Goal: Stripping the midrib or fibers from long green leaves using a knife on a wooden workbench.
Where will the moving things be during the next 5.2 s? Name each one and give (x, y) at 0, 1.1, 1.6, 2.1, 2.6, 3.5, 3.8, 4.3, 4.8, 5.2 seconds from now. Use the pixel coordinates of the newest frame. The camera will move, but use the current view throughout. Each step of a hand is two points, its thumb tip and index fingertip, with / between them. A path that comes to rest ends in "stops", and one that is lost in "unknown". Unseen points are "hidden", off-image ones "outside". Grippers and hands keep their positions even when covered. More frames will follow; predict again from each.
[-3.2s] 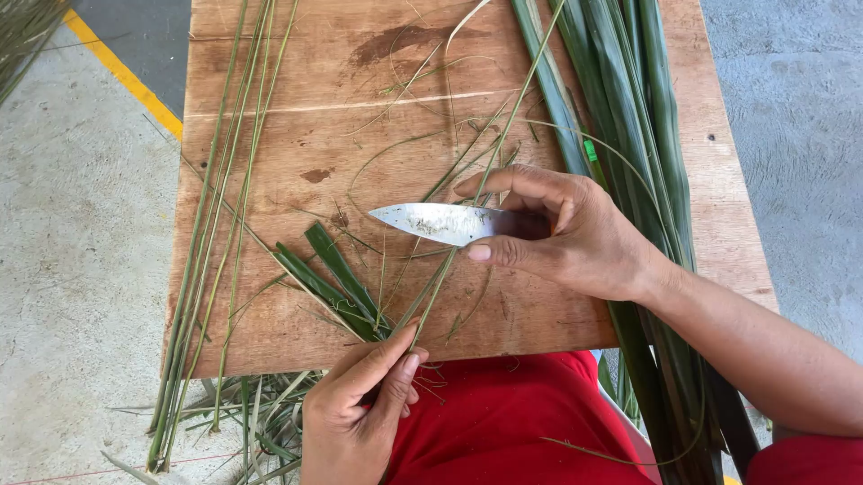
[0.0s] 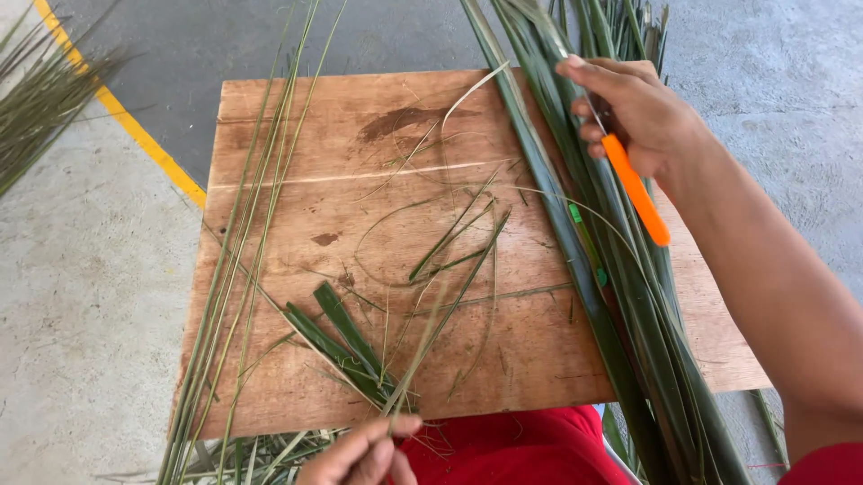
orange-handled knife: (605, 139) (692, 122) (502, 321) (551, 252) (542, 141) (496, 304) (497, 266) (514, 226) stops
long palm leaf midrib: (483, 229) (498, 200) (386, 251) (407, 204) (419, 245) (467, 260) (456, 252) (451, 238) (432, 241) (432, 239)
right hand: (566, 66)/(557, 74) (714, 60)/(696, 87) (493, 291)/(434, 272) (502, 267)/(497, 263) (517, 155)/(521, 119) (450, 327)/(485, 274) (459, 290)/(497, 253) (470, 237)/(504, 195) (547, 120)/(569, 118) (485, 225)/(497, 181)

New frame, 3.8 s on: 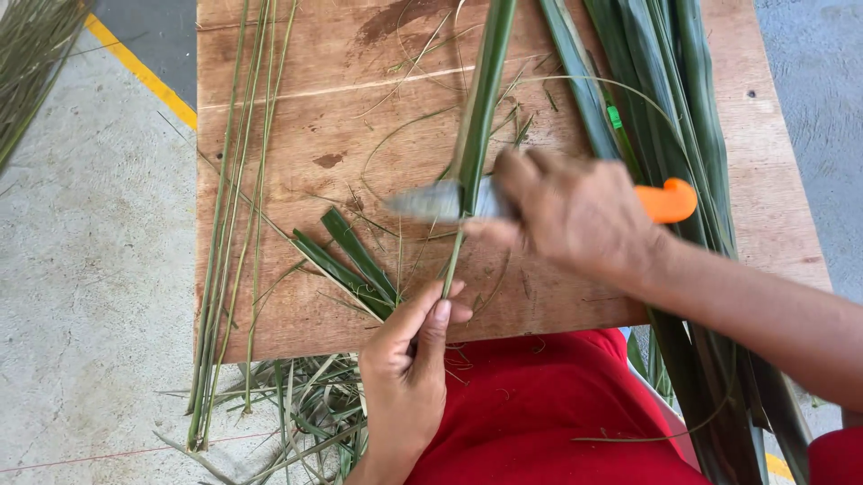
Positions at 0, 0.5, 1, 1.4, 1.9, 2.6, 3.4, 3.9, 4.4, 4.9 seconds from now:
orange-handled knife: (519, 202) (540, 153) (536, 155) (532, 157) (547, 34) (564, 56) (587, 86) (567, 83) (552, 89) (496, 251)
long palm leaf midrib: (471, 189) (464, 172) (442, 176) (443, 174) (455, 150) (505, 157) (477, 155) (472, 164) (457, 156) (444, 158)
left hand: (445, 309)/(450, 279) (434, 324)/(439, 294) (403, 367)/(407, 341) (390, 340)/(398, 315) (394, 369)/(399, 345) (400, 380)/(417, 361) (417, 329)/(405, 296) (407, 342)/(429, 332) (396, 316)/(421, 326) (421, 257)/(445, 254)
right hand: (475, 231)/(519, 186) (487, 169)/(527, 114) (583, 6)/(612, 3) (503, 153)/(518, 97) (504, 80)/outside (529, 98)/outside (503, 47)/(522, 41) outside/(561, 6) outside/(470, 36) (456, 278)/(481, 225)

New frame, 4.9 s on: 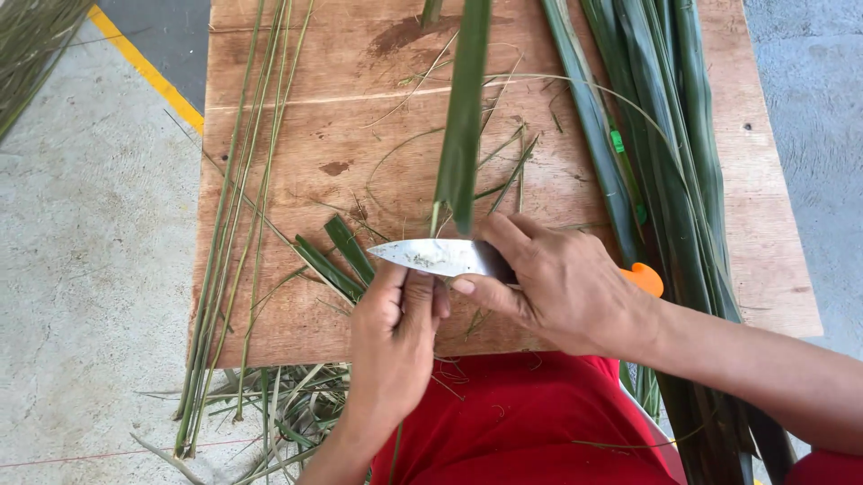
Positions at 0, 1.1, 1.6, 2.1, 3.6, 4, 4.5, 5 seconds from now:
orange-handled knife: (499, 263) (520, 197) (556, 92) (555, 106) (565, 182) (554, 150) (686, 111) (540, 168)
long palm leaf midrib: (452, 168) (468, 168) (477, 192) (465, 194) (443, 215) (475, 210) (474, 266) (466, 245)
wide pale leaf piece: hidden hidden hidden hidden (629, 78) (605, 2) (532, 90) (476, 158)
narrow green leaf piece: hidden (414, 46) (393, 98) (384, 117) (337, 191) (402, 162) (407, 183) (334, 210)
left hand: (424, 266)/(447, 263) (443, 302)/(448, 274) (441, 346)/(440, 311) (431, 355)/(435, 326) (450, 211)/(470, 221) (487, 209)/(500, 213) (493, 278)/(497, 275) (464, 253)/(469, 249)
right hand: (458, 288)/(484, 237) (476, 221)/(511, 160) (514, 101)/(552, 74) (523, 133)/(494, 58) (533, 192)/(497, 185) (531, 112)/(509, 165) (610, 17)/(637, 76) (477, 197)/(503, 96)

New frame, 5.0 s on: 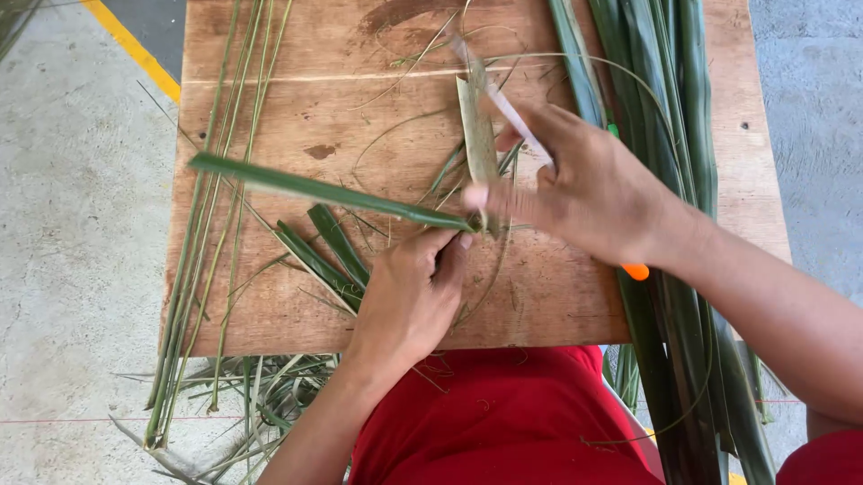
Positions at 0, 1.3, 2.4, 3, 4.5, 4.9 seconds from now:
orange-handled knife: (546, 159) (580, 161) (515, 203) (606, 130) outside (552, 147)
long palm leaf midrib: (465, 236) (437, 277) (444, 189) (522, 148) (464, 147) (457, 134)
narrow green leaf piece: (330, 193) (481, 105) (408, 124) stops
left hand: (463, 244)/(467, 240) (430, 292)/(439, 282) (515, 395)/(516, 374) (475, 314)/(502, 296) (393, 333)/(393, 296) (415, 316)/(421, 285)
right hand: (480, 186)/(512, 81) (529, 146)/(532, 179) (453, 235)/(465, 241) (539, 104)/(542, 123) (537, 13)/outside (489, 175)/(556, 159)

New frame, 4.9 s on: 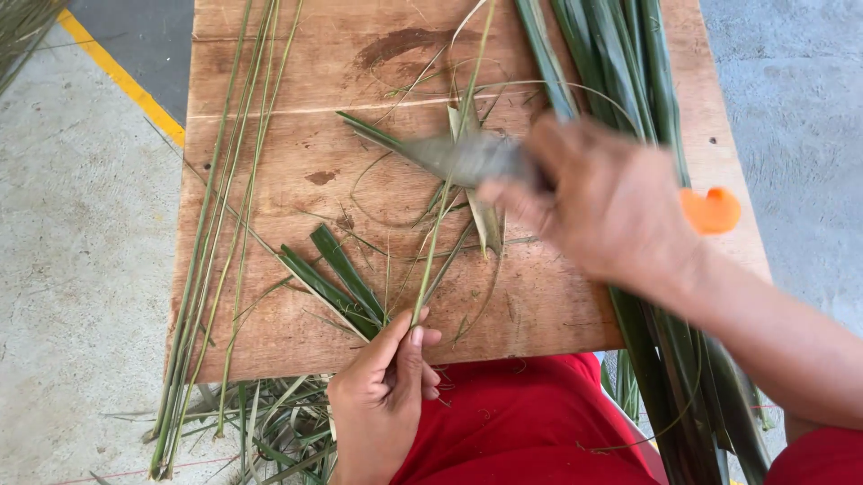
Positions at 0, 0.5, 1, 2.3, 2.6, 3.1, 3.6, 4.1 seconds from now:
orange-handled knife: (546, 172) (554, 166) (598, 66) (653, 130) (588, 242) (582, 276) (535, 298) (519, 273)
long palm leaf midrib: (453, 162) (473, 155) (476, 165) (528, 151) (548, 138) (483, 148) (515, 153) (501, 149)
left hand: (420, 339)/(423, 307) (409, 344)/(404, 307) (416, 340)/(411, 309) (400, 342)/(404, 309) (403, 335)/(411, 302) (435, 302)/(442, 274) (452, 291)/(452, 263) (446, 299)/(466, 298)
right hand: (489, 200)/(549, 183) (494, 193)/(543, 169) (571, 68)/(612, 100) outside/(571, 134) (533, 141)/(510, 249) (542, 197)/(537, 285) (485, 215)/(488, 307) (462, 299)/(507, 265)

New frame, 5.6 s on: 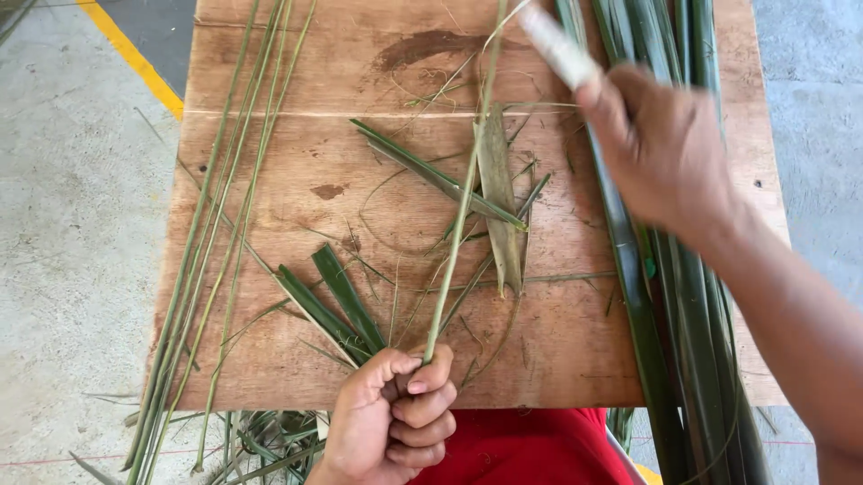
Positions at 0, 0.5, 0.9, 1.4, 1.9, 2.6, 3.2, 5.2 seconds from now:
orange-handled knife: (600, 92) (538, 184) (557, 216) (584, 83) (630, 123) (513, 304) (633, 90) (715, 85)
long palm leaf midrib: (472, 168) (476, 148) (514, 153) (513, 181) (498, 190) (525, 108) (498, 205) hidden
left hand: (414, 359)/(403, 389) (418, 364)/(401, 396) (442, 371)/(423, 398) (414, 417)/(395, 438) (385, 442)/(409, 458) (430, 346)/(452, 333) (374, 451)/(387, 441) unknown
right hand: (589, 92)/(609, 124) (499, 215)/(530, 188) (507, 244)/(548, 215) (556, 94)/(569, 92) (634, 37)/(547, 47) (466, 352)/(454, 210) (605, 57)/outside outside

